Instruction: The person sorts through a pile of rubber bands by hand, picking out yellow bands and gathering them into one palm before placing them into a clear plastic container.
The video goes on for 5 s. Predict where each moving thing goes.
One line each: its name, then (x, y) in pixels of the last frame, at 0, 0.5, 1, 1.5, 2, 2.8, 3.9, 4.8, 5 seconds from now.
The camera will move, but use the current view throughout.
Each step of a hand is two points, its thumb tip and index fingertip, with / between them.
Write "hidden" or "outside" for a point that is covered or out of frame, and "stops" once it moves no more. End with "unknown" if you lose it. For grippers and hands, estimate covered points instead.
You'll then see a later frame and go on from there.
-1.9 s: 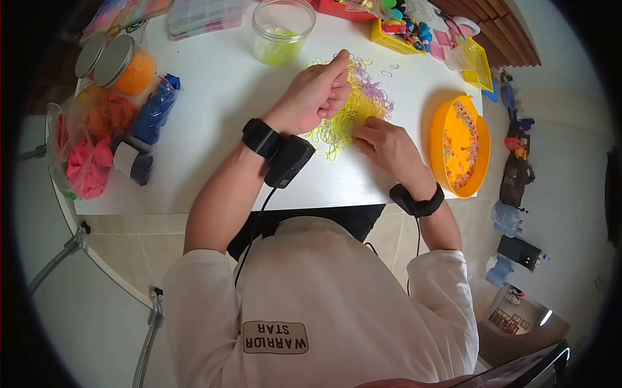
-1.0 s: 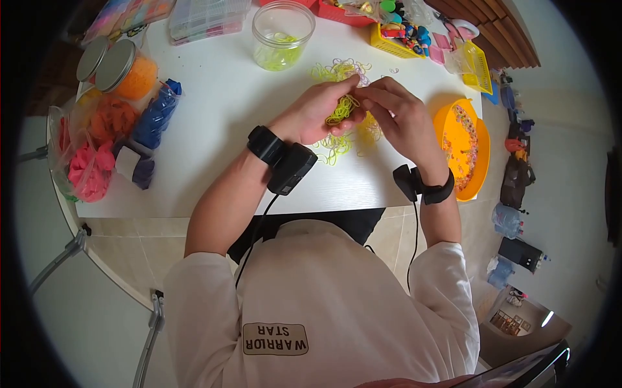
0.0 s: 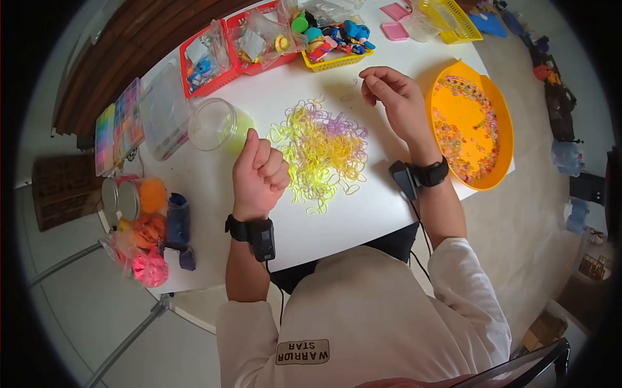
left hand: (249, 130)/(253, 167) (256, 133)/(262, 170) (259, 134)/(266, 169) (251, 141)/(265, 177) (144, 143)/(165, 190) (174, 94)/(193, 97) (204, 126)/(198, 94) (276, 198)/(282, 192) (280, 197)/(288, 194)
right hand: (369, 79)/(359, 78) (353, 95)/(347, 93) (355, 94)/(349, 92) (350, 96)/(345, 94) (354, 90)/(346, 90) (353, 91)/(346, 91) (349, 117)/(342, 115) (364, 153)/(365, 145) (366, 149)/(363, 143)

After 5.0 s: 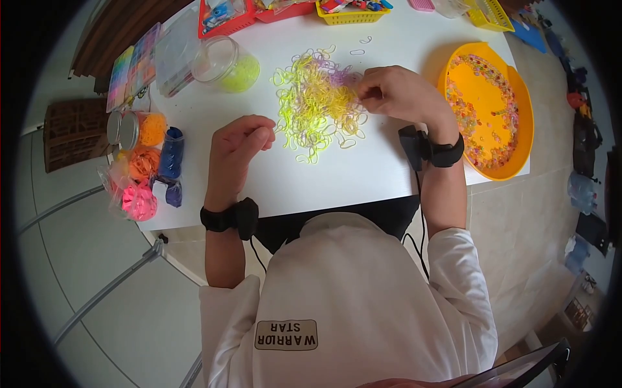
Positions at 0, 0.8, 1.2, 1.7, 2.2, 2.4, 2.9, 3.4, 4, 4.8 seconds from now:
bunch of yellow rubber bands: hidden hidden hidden hidden hidden hidden (242, 128) (264, 132) (261, 135) (258, 139)
left hand: (265, 131)/(274, 131) (317, 109)/(320, 105) (256, 103)/(256, 109) (235, 87)/(231, 106) (237, 90)/(241, 120) (235, 90)/(239, 118) (241, 93)/(247, 119) (255, 93)/(285, 113) (222, 92)/(230, 114) (248, 91)/(279, 111)
right hand: (368, 103)/(366, 97) (354, 96)/(351, 93) (364, 73)/(357, 67) (355, 82)/(348, 79) (319, 147)/(310, 140) (314, 141)/(310, 137) (317, 124)/(316, 116) (285, 122)/(264, 114) (319, 167)/(307, 155) (270, 128)/(262, 116)

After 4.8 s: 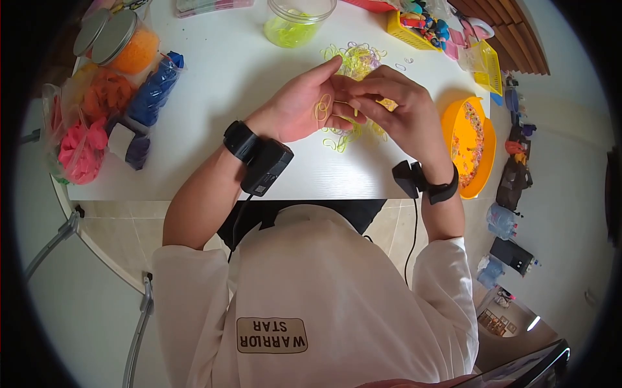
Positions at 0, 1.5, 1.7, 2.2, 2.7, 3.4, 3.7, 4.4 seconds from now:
yellow rubber band: hidden (364, 123) (368, 122) (374, 111) hidden hidden hidden hidden
left hand: (340, 55)/(369, 93) (318, 40)/(316, 81) (321, 42)/(320, 80) (324, 43)/(328, 82) (339, 60)/(351, 98) (318, 39)/(303, 80) (319, 40)/(308, 80) (338, 61)/(352, 95)
right hand: (358, 105)/(354, 89) (377, 128)/(374, 117) (380, 124)/(377, 116) (385, 114)/(384, 106) (366, 102)/(361, 90) (362, 137)/(355, 128) (366, 137)/(362, 130) (363, 99)/(353, 85)

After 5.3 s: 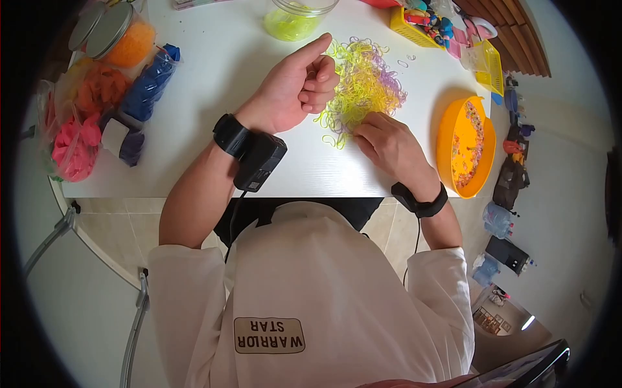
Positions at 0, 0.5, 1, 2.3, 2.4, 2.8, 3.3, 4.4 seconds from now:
bunch of yellow rubber bands: (325, 103) (325, 105) hidden hidden hidden hidden hidden (299, 104)
yellow rubber band: hidden hidden hidden hidden hidden (389, 124) (413, 107) hidden
left hand: (327, 40)/(311, 79) (346, 67)/(356, 96) (334, 48)/(313, 83) unknown
right hand: (360, 140)/(358, 132) (363, 116)/(360, 107) (393, 121)/(390, 112) (384, 138)/(387, 133) (383, 139)/(387, 133) (396, 132)/(395, 130) (418, 118)/(415, 113) (352, 140)/(345, 132)

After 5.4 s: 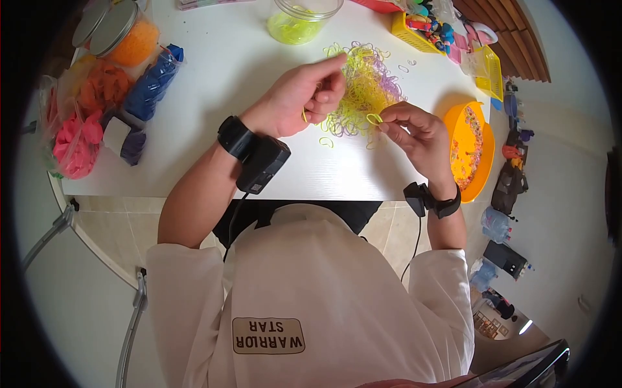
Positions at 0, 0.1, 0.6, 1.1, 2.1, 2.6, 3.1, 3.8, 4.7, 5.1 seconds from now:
bunch of yellow rubber bands: (305, 114) (308, 122) (314, 130) (320, 96) (317, 90) (311, 90) (318, 94) (309, 74) hidden hidden
yellow rubber band: (374, 118) (378, 113) (377, 103) (385, 101) hidden hidden hidden hidden hidden hidden
left hand: (342, 62)/(332, 88) (356, 80)/(347, 99) (368, 100)/(365, 107) (338, 74)/(330, 84) (318, 47)/(332, 68) (313, 52)/(334, 61) (325, 51)/(333, 73) (317, 41)/(309, 79) (324, 42)/(308, 78) (311, 32)/(295, 76)
right hand: (382, 127)/(381, 119) (385, 121)/(382, 113) (381, 112)/(377, 104) (387, 111)/(385, 102) (337, 136)/(333, 123) (317, 112)/(317, 93) (351, 106)/(360, 80) (338, 149)/(343, 146) (369, 126)/(370, 120) (364, 133)/(370, 132)

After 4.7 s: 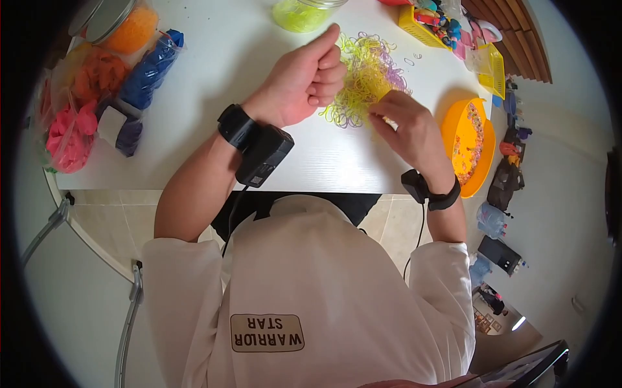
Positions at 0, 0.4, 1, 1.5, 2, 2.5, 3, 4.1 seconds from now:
left hand: (334, 30)/(316, 66) (321, 20)/(303, 64) (320, 18)/(306, 62) (315, 26)/(307, 72) (308, 28)/(302, 77) (320, 42)/(310, 89) (342, 36)/(312, 85) outside
right hand: (376, 118)/(377, 112) (370, 125)/(375, 125) (403, 101)/(398, 94) (435, 57)/(427, 49) (435, 69)/(437, 54) (425, 68)/(421, 62) (422, 62)/(416, 55) (428, 68)/(424, 58)

